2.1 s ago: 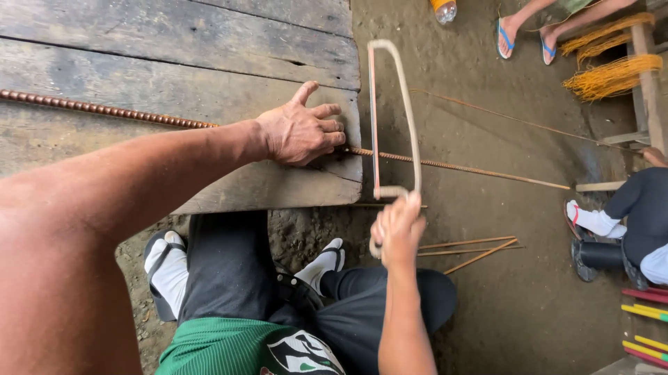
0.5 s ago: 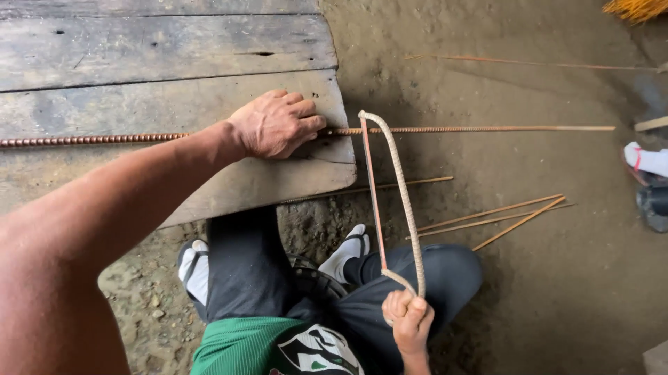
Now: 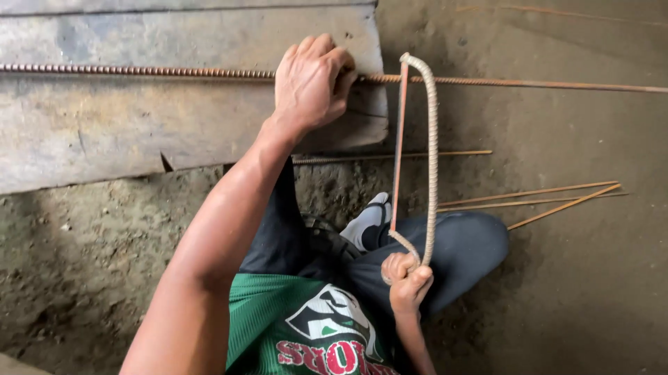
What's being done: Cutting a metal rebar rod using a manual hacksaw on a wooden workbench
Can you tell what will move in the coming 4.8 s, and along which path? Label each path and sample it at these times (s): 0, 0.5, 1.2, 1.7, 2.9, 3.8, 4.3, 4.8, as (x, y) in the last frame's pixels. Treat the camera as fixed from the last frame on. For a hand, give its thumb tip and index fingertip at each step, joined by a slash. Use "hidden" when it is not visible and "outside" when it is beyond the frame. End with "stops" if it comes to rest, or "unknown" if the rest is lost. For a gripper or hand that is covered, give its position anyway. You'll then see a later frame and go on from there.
hacksaw with bent rebar frame: (416, 161) (425, 117) (420, 72) (422, 162) (418, 73) (422, 163) (416, 58) (412, 42)
right hand: (423, 270)/(409, 273) (425, 221)/(413, 230) (424, 172)/(403, 200) (439, 255)/(416, 275) (437, 165)/(410, 196) (435, 251)/(419, 274) (442, 145)/(416, 170) (441, 128)/(416, 163)

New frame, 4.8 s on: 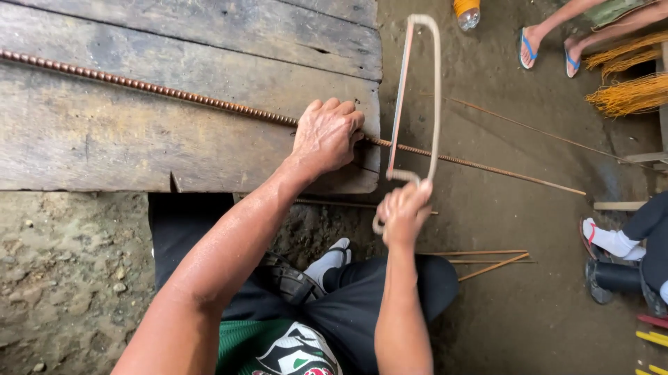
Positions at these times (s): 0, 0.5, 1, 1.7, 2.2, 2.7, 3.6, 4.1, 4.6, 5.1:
hacksaw with bent rebar frame: (414, 120) (405, 214) (402, 228) (403, 217) (408, 149) (418, 111) (413, 131) (413, 131) (429, 126) (429, 132)
right hand: (430, 189)/(405, 215) (413, 293)/(395, 314) (413, 310)/(398, 329) (412, 306)/(391, 326) (420, 229)/(392, 251) (430, 183)/(402, 208) (433, 197)/(404, 224) (429, 208)/(403, 230) (415, 218)/(381, 207) (425, 224)/(387, 228)

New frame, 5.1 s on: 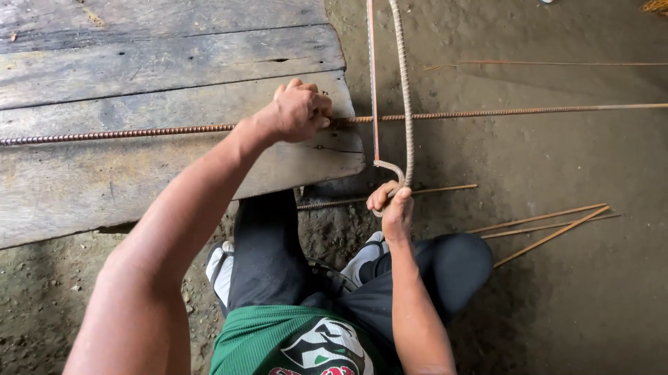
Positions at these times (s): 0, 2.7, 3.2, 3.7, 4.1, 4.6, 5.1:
hacksaw with bent rebar frame: (390, 99) (396, 132) (400, 196) (387, 109) (392, 135) (397, 198) (380, 111)
left hand: (326, 125)/(323, 119) (318, 106)/(321, 75) (319, 104)/(322, 74) (316, 103)/(320, 73) stops
right hand: (410, 190)/(379, 204) (412, 212)/(386, 209) (412, 281)/(402, 295) (412, 187)/(392, 209) (416, 211)/(399, 227) (419, 264)/(407, 294) (408, 181)/(392, 209)

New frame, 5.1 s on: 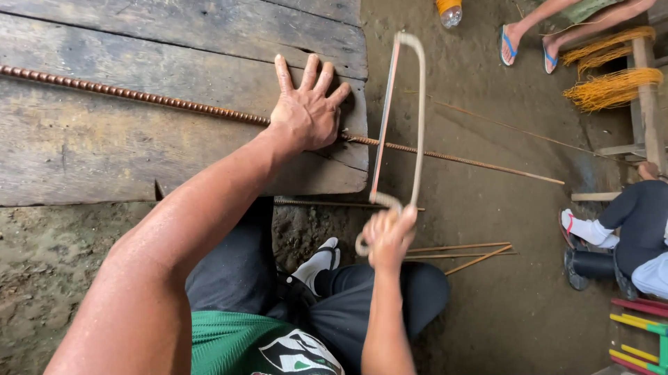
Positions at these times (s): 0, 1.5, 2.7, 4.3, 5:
hacksaw with bent rebar frame: (401, 140) (395, 189) (410, 133) (376, 198) (382, 192)
left hand: (337, 114)/(349, 82) (338, 114)/(351, 82) (350, 119)/(355, 86) (344, 126)/(354, 93) (341, 124)/(350, 92)
right hand: (413, 214)/(389, 237) (407, 259)/(387, 283) (420, 186)/(397, 212) (371, 280)/(370, 299) (398, 280)/(380, 293)

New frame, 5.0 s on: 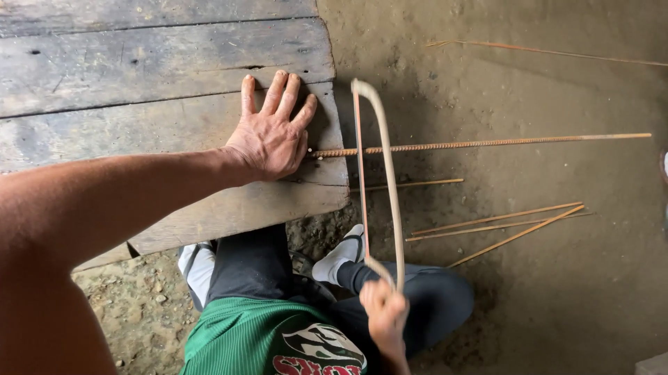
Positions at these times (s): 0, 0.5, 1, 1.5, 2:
hacksaw with bent rebar frame: (377, 191) (376, 91) (378, 164) (381, 229) (376, 152)
right hand: (396, 289)/(380, 300) (387, 197)/(374, 207) (375, 256)/(376, 273) (391, 323)/(378, 334) (385, 255)/(366, 267)

